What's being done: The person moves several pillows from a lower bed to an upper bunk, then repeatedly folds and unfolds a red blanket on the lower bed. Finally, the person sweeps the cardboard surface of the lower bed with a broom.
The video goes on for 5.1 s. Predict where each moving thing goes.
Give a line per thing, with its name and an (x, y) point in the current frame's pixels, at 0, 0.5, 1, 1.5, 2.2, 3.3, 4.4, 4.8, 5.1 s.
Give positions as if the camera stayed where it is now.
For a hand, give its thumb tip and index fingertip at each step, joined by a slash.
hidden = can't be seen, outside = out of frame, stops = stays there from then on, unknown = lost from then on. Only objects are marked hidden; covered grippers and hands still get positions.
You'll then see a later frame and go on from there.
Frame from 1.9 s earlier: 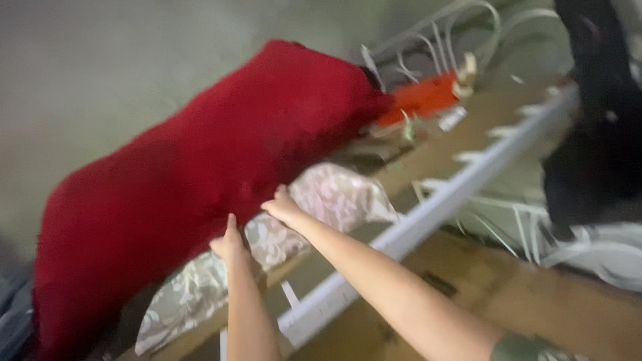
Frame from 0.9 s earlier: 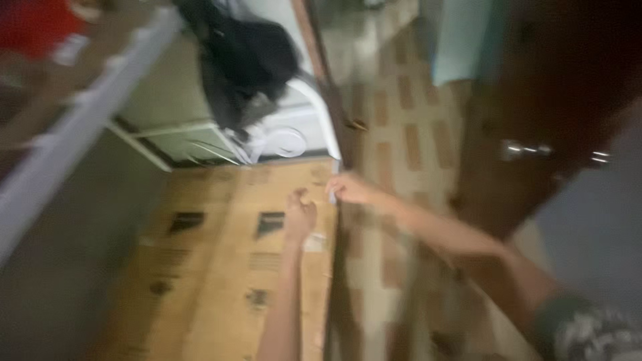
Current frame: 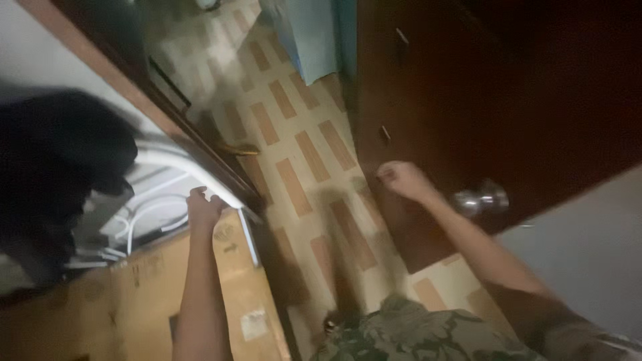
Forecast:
broom with orange handle: (239, 149) (239, 149) (239, 149) (268, 159) (267, 142) (263, 334) outside outside outside
left hand: (214, 196)/(200, 190) (227, 145)/(219, 141) (253, 142)/(248, 143) (255, 149)/(249, 150) (267, 154)/(256, 156) (267, 286)/(258, 285) outside outside outside
right hand: (386, 178)/(380, 172) (316, 102)/(314, 102) (277, 125)/(267, 112) (254, 154)/(244, 148) (258, 135)/(260, 135) (261, 229)/(268, 253) outside outside outside

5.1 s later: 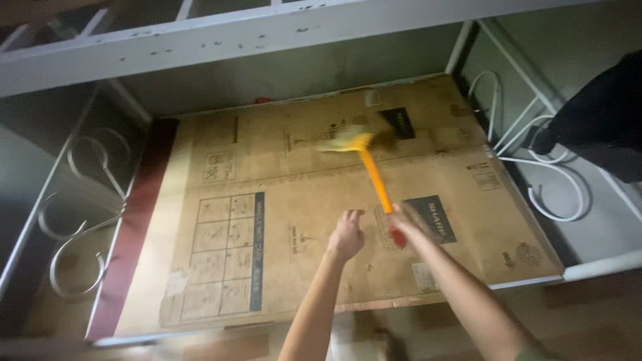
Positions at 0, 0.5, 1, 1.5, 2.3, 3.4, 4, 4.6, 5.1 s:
broom with orange handle: (369, 167) (470, 153) (293, 116) (164, 249) (128, 324) (196, 263) (263, 313) (356, 342) outside
left hand: (356, 232)/(361, 212) (371, 192)/(374, 174) (275, 204)/(277, 187) (190, 279)/(192, 261) (155, 331)/(158, 313) outside/(189, 354) outside/(295, 357) outside outside
right hand: (385, 216)/(385, 213) (437, 156)/(438, 160) (293, 139)/(296, 145) (216, 248)/(217, 247) (206, 315)/(204, 323) (250, 331)/(245, 294) outside outside outside

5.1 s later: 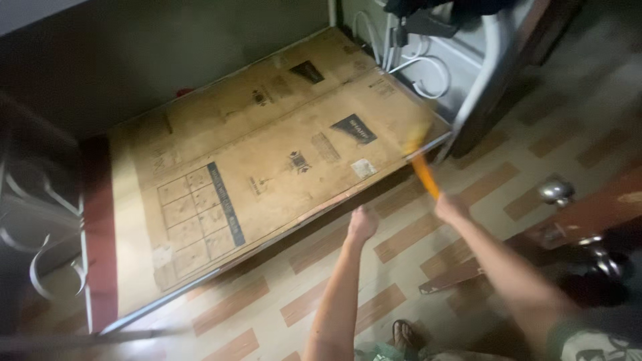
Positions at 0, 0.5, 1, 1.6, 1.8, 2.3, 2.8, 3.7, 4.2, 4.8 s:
broom with orange handle: (422, 168) (294, 176) (131, 305) (399, 183) (485, 152) (287, 265) (450, 122) (161, 199) (147, 232) (169, 260)
left hand: (376, 210)/(369, 204) (300, 239)/(299, 241) (214, 278)/(225, 281) (381, 205)/(390, 219) (414, 209)/(419, 222) (323, 229)/(318, 239) (334, 207)/(338, 208) (207, 286)/(216, 280) (198, 253)/(209, 249) (213, 269)/(222, 264)
right hand: (440, 198)/(437, 195) (329, 219)/(329, 214) (227, 300)/(223, 298) (441, 217)/(439, 215) (456, 209)/(457, 212) (373, 259)/(376, 261) (436, 174)/(436, 174) (201, 231)/(199, 221) (227, 213)/(219, 211) (224, 261)/(224, 254)

